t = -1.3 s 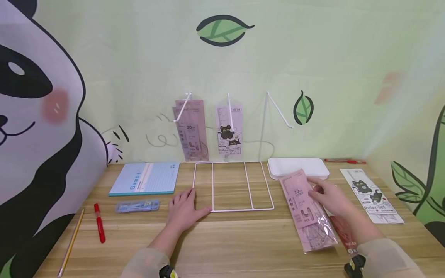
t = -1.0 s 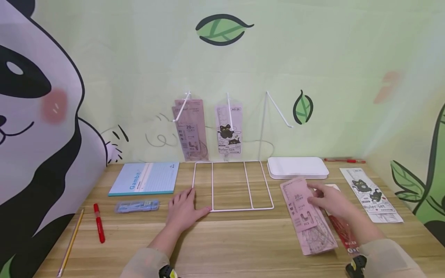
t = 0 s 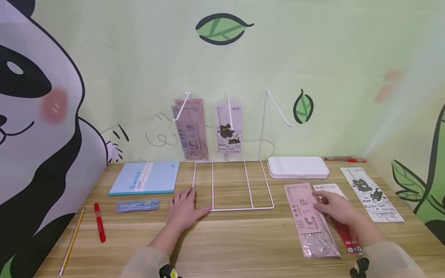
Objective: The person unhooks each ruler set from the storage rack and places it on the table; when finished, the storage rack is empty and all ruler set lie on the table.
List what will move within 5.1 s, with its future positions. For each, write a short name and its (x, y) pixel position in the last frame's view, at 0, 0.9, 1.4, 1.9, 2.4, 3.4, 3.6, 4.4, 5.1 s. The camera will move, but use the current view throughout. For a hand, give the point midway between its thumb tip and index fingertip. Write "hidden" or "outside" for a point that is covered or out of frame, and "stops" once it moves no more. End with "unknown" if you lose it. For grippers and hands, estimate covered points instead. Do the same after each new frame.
pink ruler set packet: (311, 219) (313, 219) (313, 217) (310, 199) stops
right hand: (302, 195) (306, 195) (307, 195) (307, 192) (281, 175) (241, 133) (240, 127) (234, 122) (235, 123)

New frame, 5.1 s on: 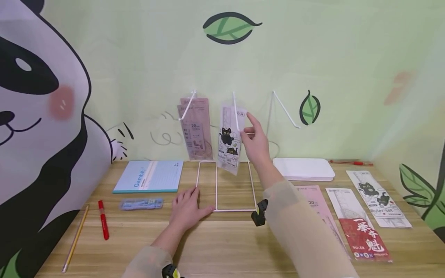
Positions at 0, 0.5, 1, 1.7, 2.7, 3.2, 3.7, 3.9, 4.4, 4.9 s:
white ruler set packet with black cats: (231, 140) (236, 146) (239, 155) (246, 167) (254, 172) (257, 183) (263, 188) (266, 188) (273, 189) (280, 191)
right hand: (240, 124) (246, 128) (248, 134) (254, 145) (260, 148) (262, 157) (267, 162) (269, 163) (275, 164) (283, 164)

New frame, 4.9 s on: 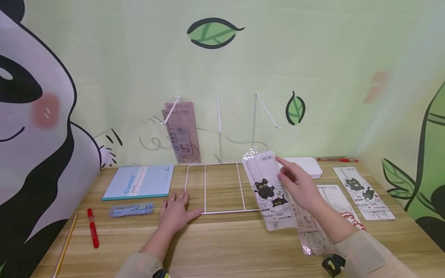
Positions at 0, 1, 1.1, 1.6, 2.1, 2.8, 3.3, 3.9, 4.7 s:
white ruler set packet with black cats: (269, 190) (279, 213) (280, 214) (280, 217) (281, 217) (278, 219) (281, 219) (278, 220) (270, 210)
right hand: (271, 164) (278, 180) (278, 181) (276, 188) (276, 190) (273, 195) (273, 195) (272, 196) (266, 180)

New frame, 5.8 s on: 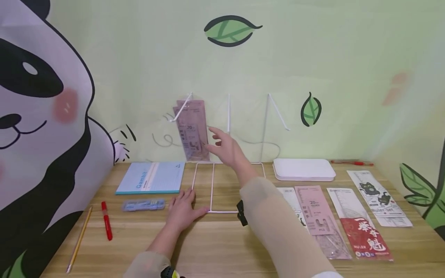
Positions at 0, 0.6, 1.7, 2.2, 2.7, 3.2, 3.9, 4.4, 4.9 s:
mauve ruler set packet: (191, 134) (191, 134) (193, 135) (194, 139) (192, 148) (192, 155) (200, 158) (205, 158) (204, 159)
right hand: (207, 137) (204, 130) (199, 122) (201, 120) (197, 125) (199, 132) (202, 136) (206, 132) (206, 132)

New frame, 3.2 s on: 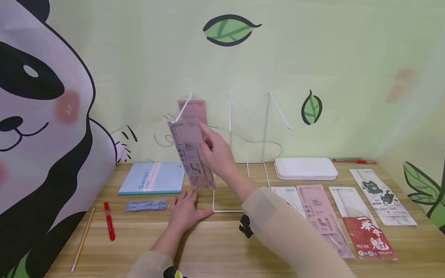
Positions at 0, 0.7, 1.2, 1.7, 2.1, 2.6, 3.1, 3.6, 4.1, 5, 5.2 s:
mauve ruler set packet: (193, 154) (200, 158) (206, 157) (205, 159) (205, 161) (202, 160) (207, 171) (237, 183) (279, 186) (353, 190) (354, 198)
right hand: (200, 132) (203, 135) (206, 132) (206, 132) (204, 133) (204, 132) (207, 140) (234, 152) (273, 154) (341, 154) (337, 160)

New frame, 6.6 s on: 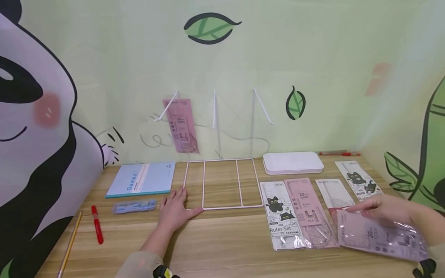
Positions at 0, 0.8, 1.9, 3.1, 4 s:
mauve ruler set packet: (380, 236) (392, 246) (392, 259) stops
right hand: (342, 208) (346, 219) (352, 233) (337, 221) (281, 186)

